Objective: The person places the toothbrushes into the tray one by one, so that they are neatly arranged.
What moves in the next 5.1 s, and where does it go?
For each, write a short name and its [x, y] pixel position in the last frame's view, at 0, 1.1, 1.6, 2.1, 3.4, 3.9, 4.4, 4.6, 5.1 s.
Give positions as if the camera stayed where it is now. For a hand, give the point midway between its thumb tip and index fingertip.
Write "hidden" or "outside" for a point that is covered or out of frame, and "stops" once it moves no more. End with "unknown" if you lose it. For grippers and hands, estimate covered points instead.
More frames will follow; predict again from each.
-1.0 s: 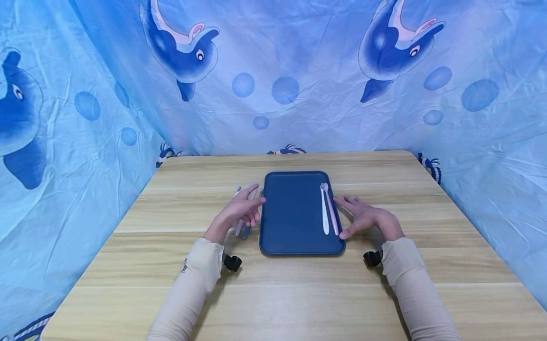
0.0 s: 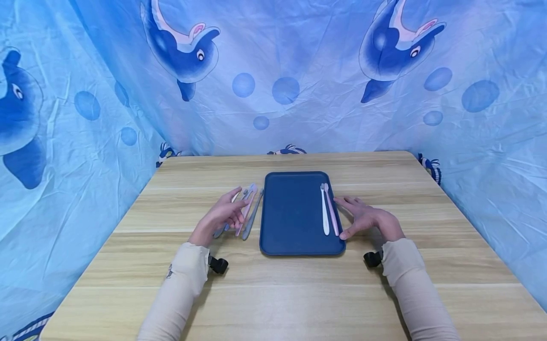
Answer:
left hand: [239, 195] [217, 200] [211, 204] [212, 209] stops

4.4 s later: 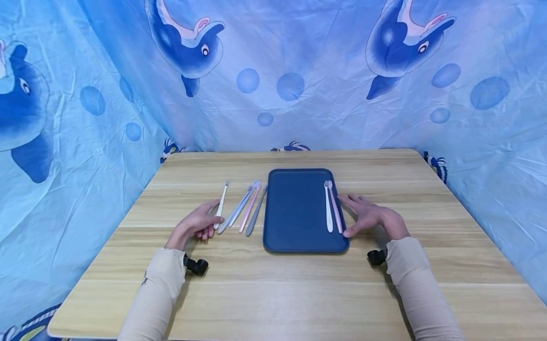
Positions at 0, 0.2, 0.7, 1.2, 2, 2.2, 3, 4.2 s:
white toothbrush: [221, 205] [222, 204] [221, 204] [220, 200] [218, 203] [218, 203] [219, 200] [231, 194]
left hand: [216, 211] [216, 211] [215, 209] [215, 205] [213, 209] [213, 209] [212, 206] [225, 199]

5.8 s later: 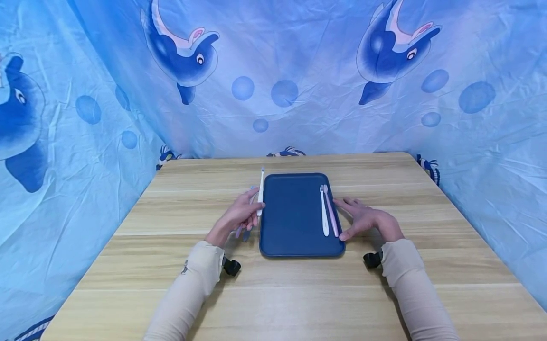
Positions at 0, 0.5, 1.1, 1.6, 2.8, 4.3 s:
white toothbrush: [261, 191] [271, 191] [284, 193] [292, 194] [315, 200] [318, 208]
left hand: [257, 197] [268, 196] [280, 197] [289, 198] [313, 205] [314, 213]

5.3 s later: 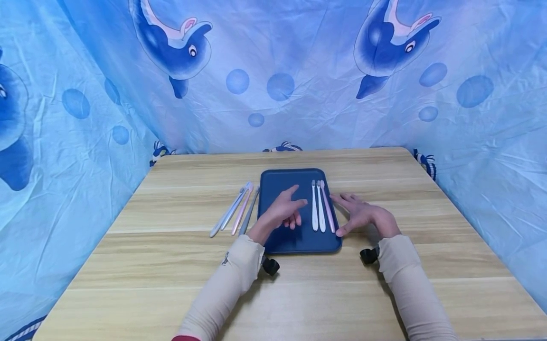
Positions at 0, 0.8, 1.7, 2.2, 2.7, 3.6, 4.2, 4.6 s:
light gray toothbrush: [227, 213] [227, 213] [227, 213] [227, 213] [227, 213] [227, 213] [224, 212] [215, 209]
left hand: [298, 193] [265, 189] [238, 192] [224, 196] [217, 200] [214, 212] stops

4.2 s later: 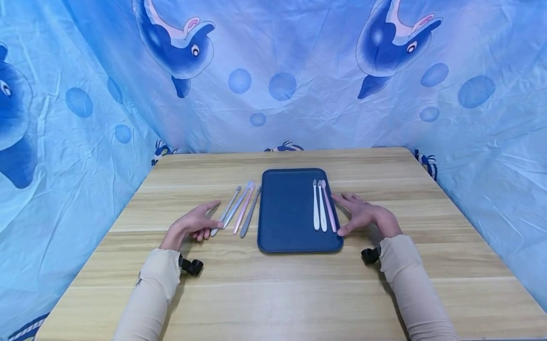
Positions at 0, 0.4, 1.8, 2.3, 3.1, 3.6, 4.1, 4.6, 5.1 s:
light gray toothbrush: [226, 211] [217, 208] [218, 201] [218, 197] [234, 191] [243, 188] [255, 188] [265, 189] [276, 189]
left hand: [215, 214] [212, 212] [213, 204] [213, 200] [228, 194] [238, 192] [252, 191] [263, 190] [273, 190]

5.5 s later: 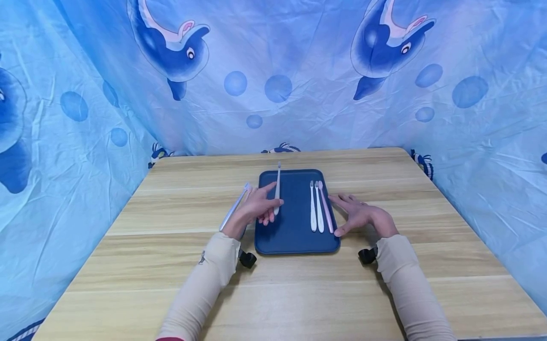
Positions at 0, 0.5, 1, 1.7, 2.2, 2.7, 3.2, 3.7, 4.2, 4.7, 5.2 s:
light gray toothbrush: [278, 189] [284, 190] [290, 190] [303, 197] [308, 201] [307, 205] stops
left hand: [275, 191] [282, 192] [288, 193] [302, 201] [307, 205] [305, 209] [305, 209] [306, 207] [308, 203] stops

